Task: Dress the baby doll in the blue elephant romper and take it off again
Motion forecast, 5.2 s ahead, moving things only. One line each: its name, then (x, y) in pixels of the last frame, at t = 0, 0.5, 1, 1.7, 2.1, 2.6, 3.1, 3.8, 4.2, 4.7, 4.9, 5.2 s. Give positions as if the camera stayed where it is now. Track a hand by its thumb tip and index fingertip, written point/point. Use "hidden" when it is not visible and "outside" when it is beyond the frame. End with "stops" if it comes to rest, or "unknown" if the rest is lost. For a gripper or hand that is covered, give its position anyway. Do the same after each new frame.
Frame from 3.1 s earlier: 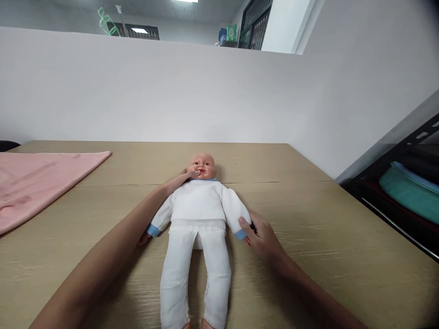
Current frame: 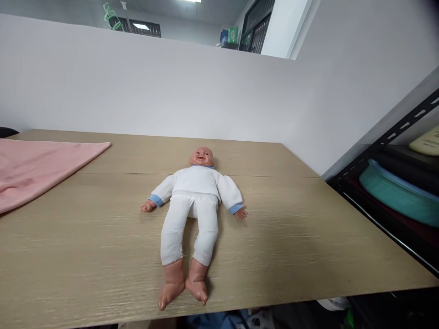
blue elephant romper: (230, 320) (254, 291) (205, 240) (203, 255) (205, 278) (197, 285) (197, 283) (194, 285) (191, 289) (195, 287) (198, 282) (198, 257)

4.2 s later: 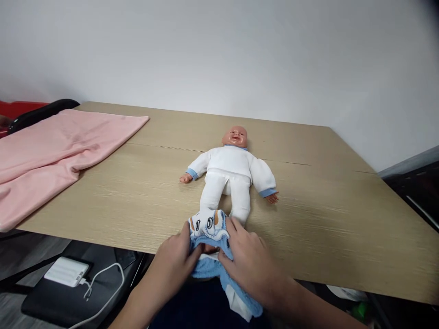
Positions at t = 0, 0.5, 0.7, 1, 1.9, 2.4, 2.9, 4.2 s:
blue elephant romper: (214, 249) (214, 241) (215, 236) (218, 216) (240, 218) (251, 222) (244, 224) (254, 217)
left hand: (200, 242)/(200, 229) (200, 241)/(204, 217) (199, 236)/(204, 213) (206, 217)/(207, 204) (230, 201)/(229, 188) (243, 227)/(245, 216) (241, 221)/(243, 216) (244, 214)/(247, 208)
right hand: (224, 247)/(219, 230) (228, 249)/(217, 221) (227, 246)/(217, 221) (223, 222)/(212, 210) (247, 206)/(240, 204) (263, 212)/(246, 206) (264, 232)/(244, 220) (265, 225)/(262, 218)

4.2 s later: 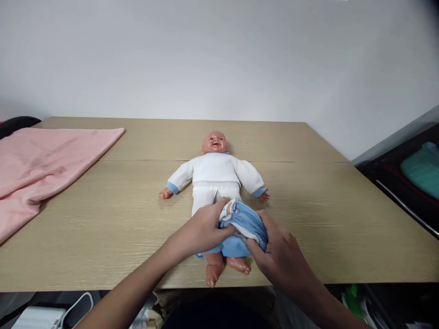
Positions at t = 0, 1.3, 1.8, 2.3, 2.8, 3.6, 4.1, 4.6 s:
blue elephant romper: (240, 228) (239, 252) (238, 249) (237, 240) (239, 235) (230, 226) (227, 220) (225, 216)
left hand: (230, 227)/(233, 219) (229, 253)/(234, 230) (227, 255)/(236, 231) (225, 232)/(231, 235) (226, 245)/(228, 231) (230, 232)/(227, 213) (201, 214)/(201, 215) (207, 201)/(200, 201)
right hand: (252, 236)/(249, 228) (249, 253)/(246, 239) (243, 256)/(251, 241) (243, 248)/(251, 237) (254, 244)/(261, 239) (246, 210)/(247, 214) (239, 201)/(239, 201) (235, 189)/(235, 189)

